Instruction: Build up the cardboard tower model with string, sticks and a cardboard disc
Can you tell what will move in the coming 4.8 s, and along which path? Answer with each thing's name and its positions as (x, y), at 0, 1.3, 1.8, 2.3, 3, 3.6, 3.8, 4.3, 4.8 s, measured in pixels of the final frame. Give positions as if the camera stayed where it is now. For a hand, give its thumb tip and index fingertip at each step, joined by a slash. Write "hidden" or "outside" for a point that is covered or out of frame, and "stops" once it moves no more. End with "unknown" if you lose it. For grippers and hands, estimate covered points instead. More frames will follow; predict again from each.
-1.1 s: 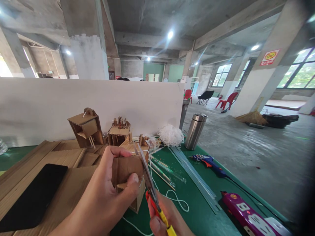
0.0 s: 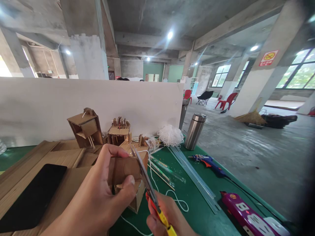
red and yellow scissors: (154, 199) (154, 203) (155, 206) (154, 202) (153, 199) stops
small cardboard piece: (125, 170) (122, 172) (125, 175) (124, 177) (122, 176) (121, 176) (120, 176) (119, 176) (120, 172)
left hand: (135, 173)/(126, 159) (141, 167)/(132, 172) (148, 171)/(136, 181) (146, 171)/(137, 180) (144, 172)/(136, 179) (143, 176)/(136, 179) (142, 179)/(137, 179) (139, 176)/(140, 175) unknown
right hand: (141, 217)/(148, 217) (142, 227)/(153, 218) (139, 225)/(148, 216) (151, 228)/(154, 219) (149, 224)/(150, 218) (152, 224)/(157, 219) (153, 221)/(157, 220) (149, 226)/(158, 220) (151, 230)/(161, 218)

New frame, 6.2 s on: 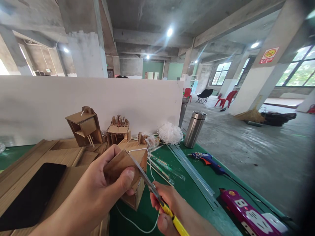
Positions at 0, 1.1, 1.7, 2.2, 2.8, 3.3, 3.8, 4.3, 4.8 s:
small cardboard piece: (121, 166) (125, 161) (125, 162) (125, 163) (128, 162) (129, 164) (129, 163) (132, 166) (134, 166)
left hand: (139, 165)/(134, 164) (140, 165)/(136, 181) (137, 168)/(132, 185) (137, 172)/(134, 186) (138, 169)/(143, 171) (139, 168)/(143, 169) (140, 168)/(144, 170) (139, 174)/(143, 180) (139, 179)/(133, 188)
right hand: (157, 218)/(157, 210) (156, 214)/(159, 212) (157, 214)/(159, 209) (158, 215)/(162, 211) (161, 219)/(158, 213) (160, 219)/(164, 213) (159, 216)/(165, 213) (162, 229)/(156, 215) (160, 225)/(157, 210)

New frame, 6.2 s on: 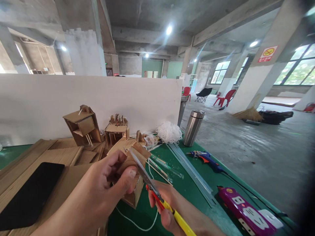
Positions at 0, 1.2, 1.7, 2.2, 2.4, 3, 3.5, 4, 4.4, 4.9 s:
red and yellow scissors: (154, 190) (154, 192) (153, 191) (153, 191) (153, 192) (154, 191) (154, 192) (157, 185) (155, 188) (154, 188)
small cardboard piece: (135, 159) (137, 162) (136, 163) (137, 163) (137, 163) (136, 165) (138, 168) (144, 161) (140, 163) (140, 165)
left hand: (137, 167)/(131, 179) (138, 169)/(132, 186) (138, 172)/(135, 183) (139, 173)/(137, 181) (138, 171)/(137, 182) (136, 173)/(133, 185) (138, 178)/(130, 188) (143, 171)/(145, 177) (142, 171)/(141, 193) (144, 173)/(141, 189)
right hand: (163, 214)/(155, 209) (161, 219)/(161, 214) (162, 218)/(156, 211) (158, 212)/(156, 210) (157, 213)/(158, 210) (157, 216)/(157, 209) (158, 217)/(157, 209) (162, 207)/(160, 206) (165, 216)/(154, 210) (161, 213)/(159, 212)

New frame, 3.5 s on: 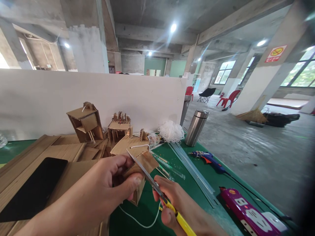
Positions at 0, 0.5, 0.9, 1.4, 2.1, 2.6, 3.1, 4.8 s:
red and yellow scissors: (158, 189) (161, 183) (158, 186) (158, 186) (159, 186) (158, 186) (159, 187) (163, 187)
small cardboard piece: (142, 166) (149, 158) (144, 161) (145, 162) (143, 161) (145, 163) (144, 163) (138, 163)
left hand: (142, 176)/(134, 185) (148, 169)/(149, 175) (147, 168)/(145, 190) (149, 170)/(145, 187) (145, 171)/(143, 185) (147, 172)/(146, 183) (148, 170)/(143, 187) (132, 164)/(137, 151)
right hand: (163, 215)/(160, 207) (167, 205)/(163, 204) (170, 214)/(157, 207) (166, 211)/(162, 209) (163, 215)/(157, 203) (166, 209)/(162, 208) (166, 215)/(165, 210) (172, 207)/(146, 204)

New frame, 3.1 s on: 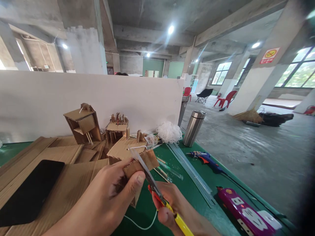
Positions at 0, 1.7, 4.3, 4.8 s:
small cardboard piece: (141, 165) (135, 165) (168, 210) (165, 208)
left hand: (145, 171)/(139, 189) (129, 166)/(134, 152) outside/(186, 229) outside/(184, 228)
right hand: (162, 217)/(162, 212) (168, 208)/(143, 206) unknown

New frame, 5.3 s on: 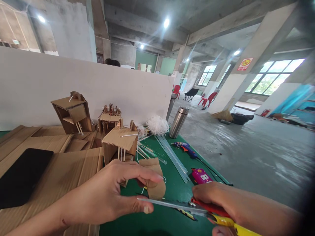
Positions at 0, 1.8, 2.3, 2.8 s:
left hand: (157, 212)/(165, 187) (158, 203)/(161, 186) stops

